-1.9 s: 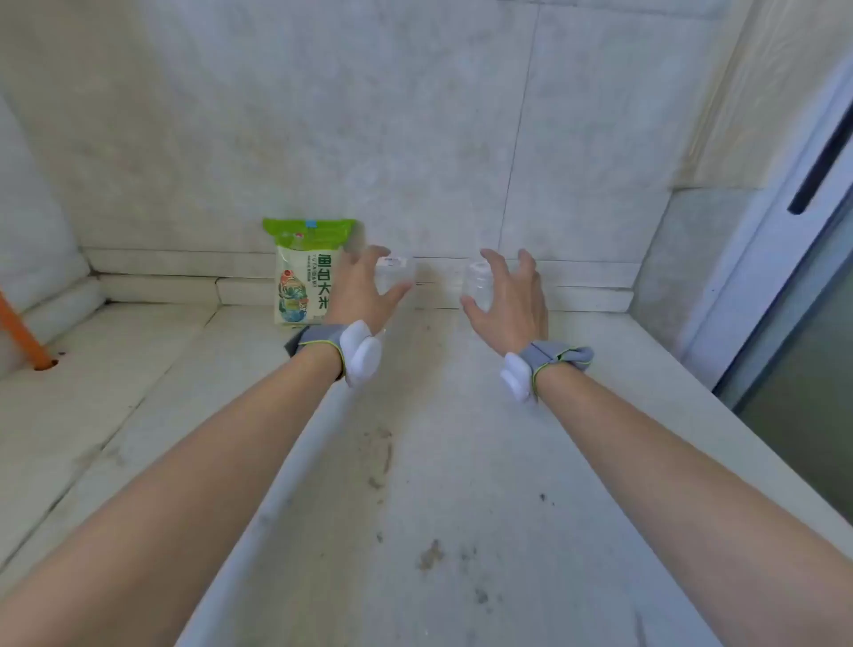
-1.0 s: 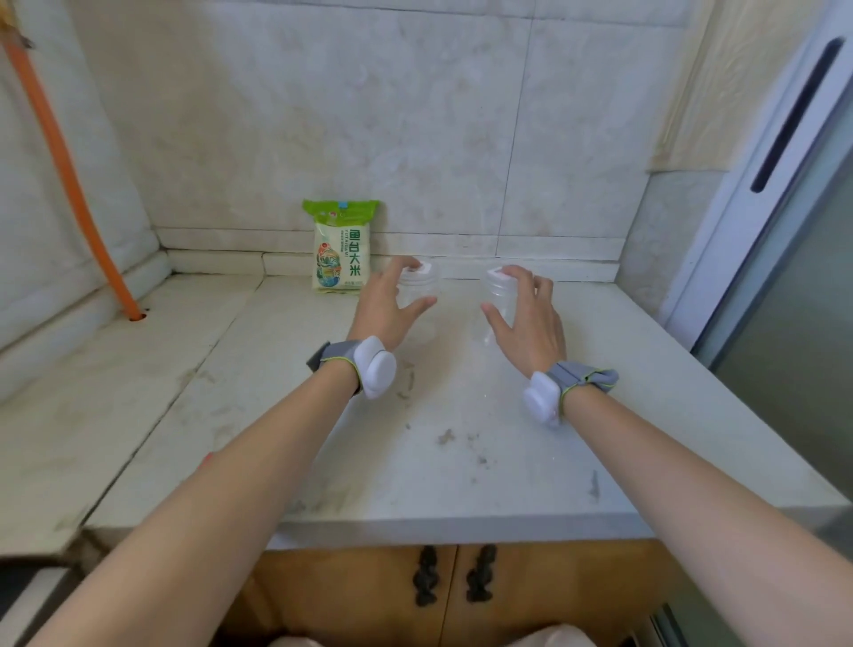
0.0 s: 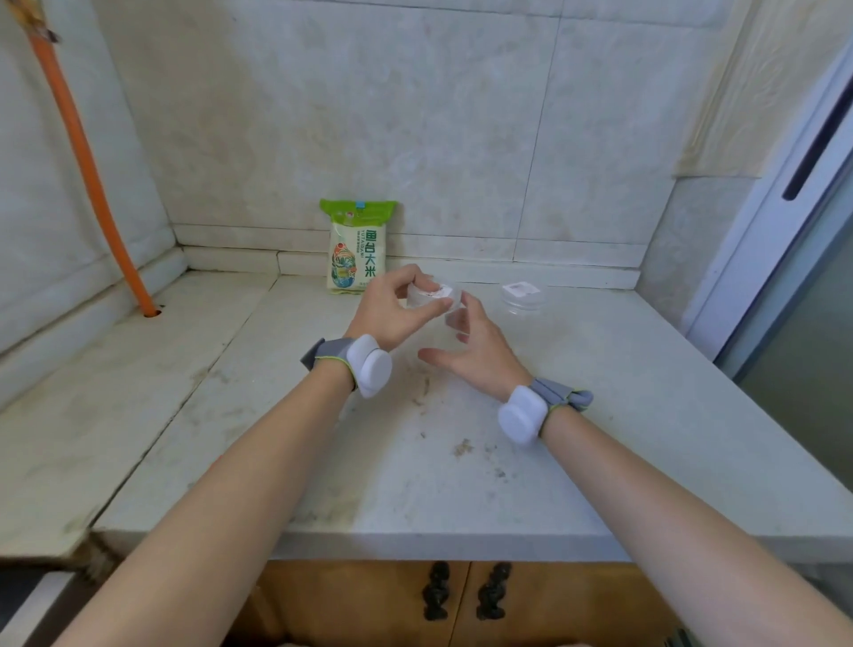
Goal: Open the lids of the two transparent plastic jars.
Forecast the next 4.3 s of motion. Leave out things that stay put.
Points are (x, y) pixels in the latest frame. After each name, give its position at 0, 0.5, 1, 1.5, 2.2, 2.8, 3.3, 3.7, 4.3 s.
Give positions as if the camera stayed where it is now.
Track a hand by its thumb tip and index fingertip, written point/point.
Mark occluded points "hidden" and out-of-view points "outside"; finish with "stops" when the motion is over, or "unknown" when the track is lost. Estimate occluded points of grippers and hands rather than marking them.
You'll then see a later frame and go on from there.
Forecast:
transparent plastic jar: (433, 330) (434, 331) (441, 327) (440, 326) (436, 330) (438, 326) (434, 322) (435, 319) (412, 295)
transparent plastic jar: (518, 323) (518, 323) (518, 323) (518, 323) (518, 323) (518, 323) (518, 323) (518, 323) (498, 320)
clear jar lid with white sticker: (435, 293) (435, 298) (442, 293) (440, 291) (435, 289) (409, 286) (423, 291) hidden hidden
clear jar lid with white sticker: (521, 292) (521, 292) (521, 292) (521, 292) (521, 292) (521, 292) (521, 292) (521, 292) (501, 293)
left hand: (453, 302)/(435, 299) (454, 302)/(433, 295) (423, 271)/(411, 264) (424, 272)/(421, 267) (451, 298)/(434, 276) (424, 295)/(420, 283) (412, 255)/(415, 263) (452, 331)/(441, 272) (429, 296)/(400, 250)
right hand: (418, 352)/(450, 294) (418, 351)/(437, 305) (418, 349)/(445, 301) (419, 349)/(444, 304) (419, 349)/(442, 304) (419, 347)/(443, 302) (417, 345)/(441, 300) (417, 347)/(442, 299) (471, 290)/(479, 295)

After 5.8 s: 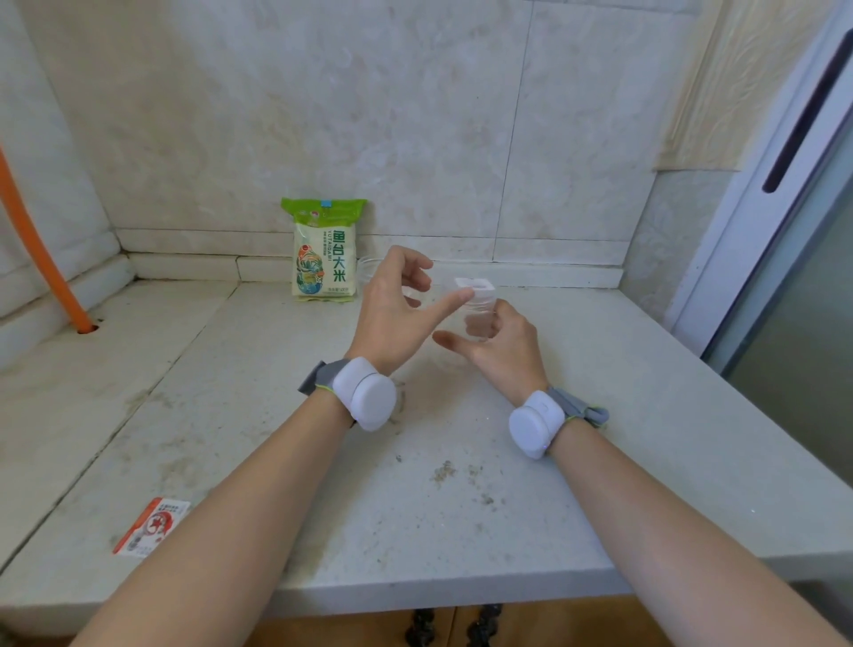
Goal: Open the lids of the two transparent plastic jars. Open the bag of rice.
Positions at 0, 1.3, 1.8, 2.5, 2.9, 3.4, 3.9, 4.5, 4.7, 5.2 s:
transparent plastic jar: (373, 291) (373, 291) (373, 291) (373, 291) (373, 291) (373, 291) (383, 298) (397, 315) stops
transparent plastic jar: (472, 327) (461, 327) (515, 313) (514, 313) (511, 310) (491, 309) stops
clear jar lid with white sticker: (472, 289) (435, 272) (444, 297) (474, 296) (471, 295) stops
left hand: (469, 292)/(432, 266) (463, 288)/(441, 258) (474, 314)/(450, 296) (467, 298)/(469, 290) (463, 274)/(470, 270) (378, 254)/(377, 253) (357, 261)/(359, 259) (341, 257)/(336, 259) (343, 246)/(298, 236) (352, 267)/(305, 250)
right hand: (433, 331)/(466, 305) (429, 340)/(462, 309) (487, 322)/(523, 300) (484, 322)/(518, 304) (480, 320)/(516, 297) (515, 273)/(542, 274) (369, 315)/(419, 272) (365, 325)/(404, 299) (365, 324)/(403, 295) (367, 325)/(404, 291)

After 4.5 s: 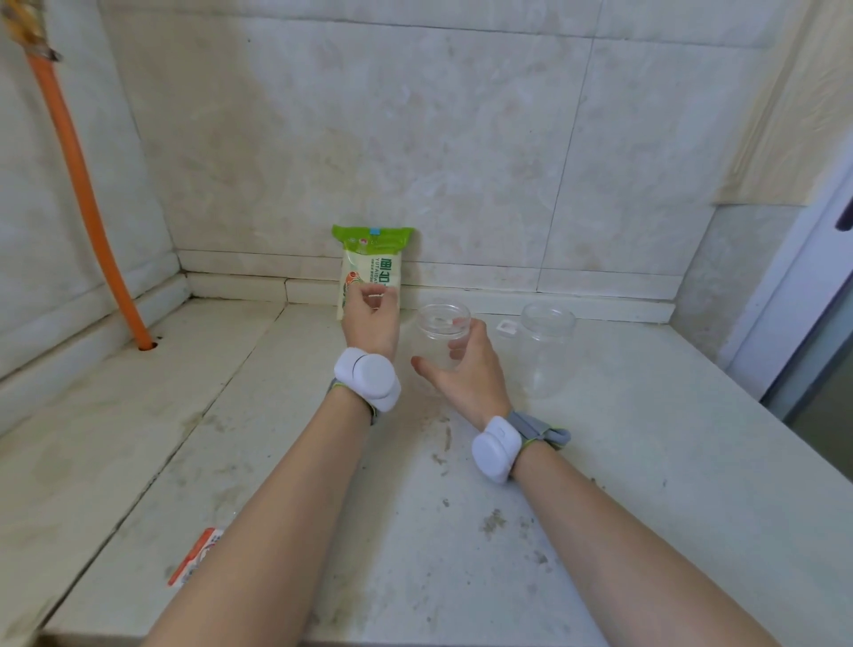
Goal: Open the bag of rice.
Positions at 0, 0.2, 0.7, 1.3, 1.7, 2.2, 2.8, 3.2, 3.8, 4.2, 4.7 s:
green and white rice bag: (372, 272) (372, 272) (372, 275) (365, 307) (358, 323) (354, 330) stops
small blue clip: (375, 231) (375, 231) (374, 234) (364, 262) (361, 272) (358, 280) (360, 284) (362, 287) (356, 287) (357, 281) hidden
left hand: (390, 288)/(384, 289) (391, 275)/(347, 264) (396, 295)/(351, 276) (393, 336)/(336, 292) (371, 293)/(337, 297) (350, 280)/(350, 287) (346, 280)/(350, 294) (351, 287)/(356, 298) (350, 288)/(361, 293) (346, 285)/(353, 293) (340, 278)/(331, 292)
right hand: (411, 357)/(451, 332) (412, 357)/(450, 328) (413, 357)/(450, 323) (413, 359)/(452, 326) (414, 361)/(453, 327) (419, 320)/(448, 286) (354, 303)/(350, 275) (363, 272)/(361, 264) (355, 285)/(357, 271) (354, 283)/(358, 277) (356, 409)/(361, 404)

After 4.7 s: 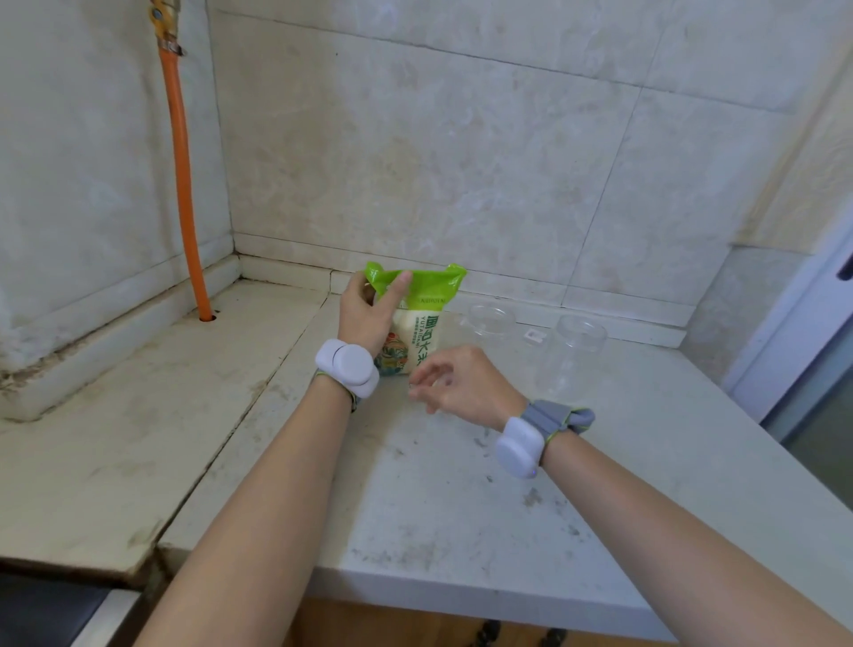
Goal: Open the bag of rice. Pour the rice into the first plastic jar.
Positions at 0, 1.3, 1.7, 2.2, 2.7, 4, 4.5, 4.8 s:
green and white rice bag: (411, 320) (409, 310) (409, 310) (410, 309) (436, 231) (432, 249) (438, 250) (439, 246)
left hand: (407, 273)/(395, 285) (399, 277)/(389, 261) (400, 271)/(396, 260) (379, 261)/(383, 256) (379, 256)/(395, 291) (427, 249)/(439, 240) (433, 251)/(441, 244) (441, 241)/(428, 239)
right hand: (410, 391)/(413, 387) (434, 268)/(441, 238) (420, 270)/(426, 266) (398, 268)/(419, 275) (452, 179)/(475, 198) (474, 241)/(458, 236) (489, 269)/(476, 265) (490, 272)/(476, 262)

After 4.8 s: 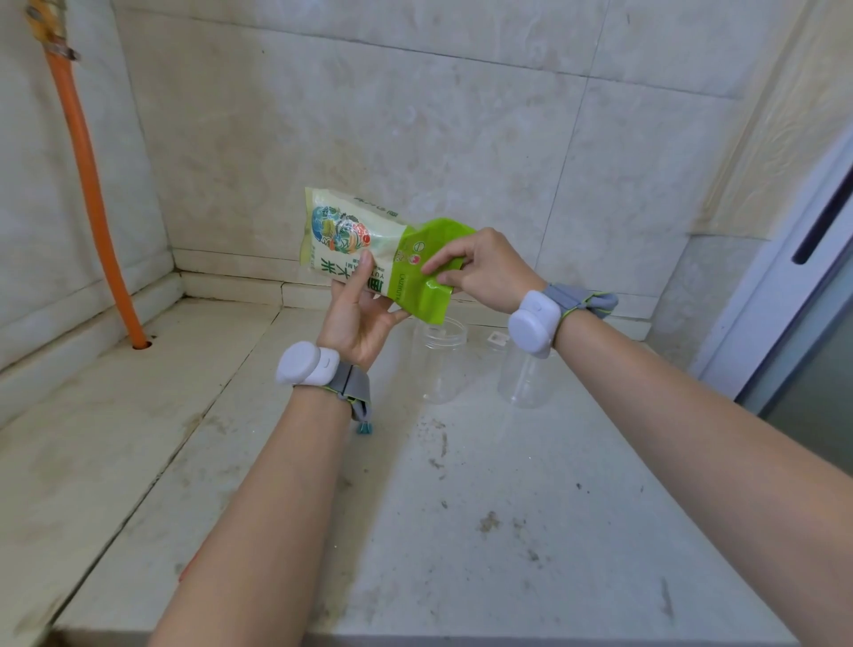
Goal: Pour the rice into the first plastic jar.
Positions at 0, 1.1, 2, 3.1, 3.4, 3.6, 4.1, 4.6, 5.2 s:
green and white rice bag: (382, 255) (387, 255) (393, 238) (401, 236) stops
left hand: (381, 251)/(375, 247) (376, 256)/(396, 247) (376, 257)/(380, 243) (397, 271)/(395, 245) (395, 264)/(397, 243) (395, 262)/(398, 242) (392, 261)/(388, 252) stops
right hand: (439, 280)/(423, 270) (435, 282)/(422, 272) (439, 285)/(427, 276) (441, 291)/(432, 280) stops

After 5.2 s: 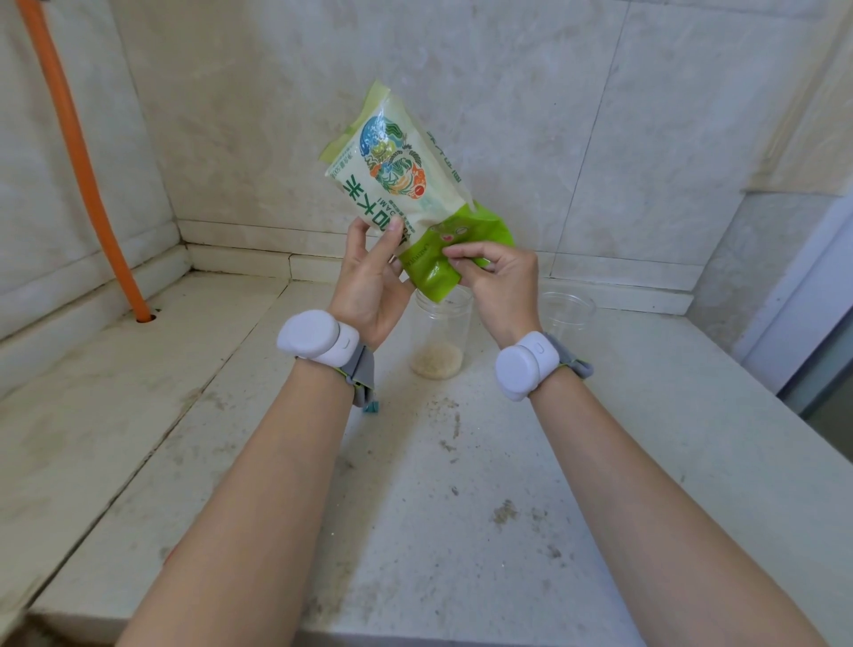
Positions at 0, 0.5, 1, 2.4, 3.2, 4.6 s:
left hand: (402, 223)/(399, 212) (404, 223)/(401, 215) (404, 224)/(402, 211) (406, 224)/(406, 211) (406, 223)/(416, 202) (405, 219)/(414, 198)

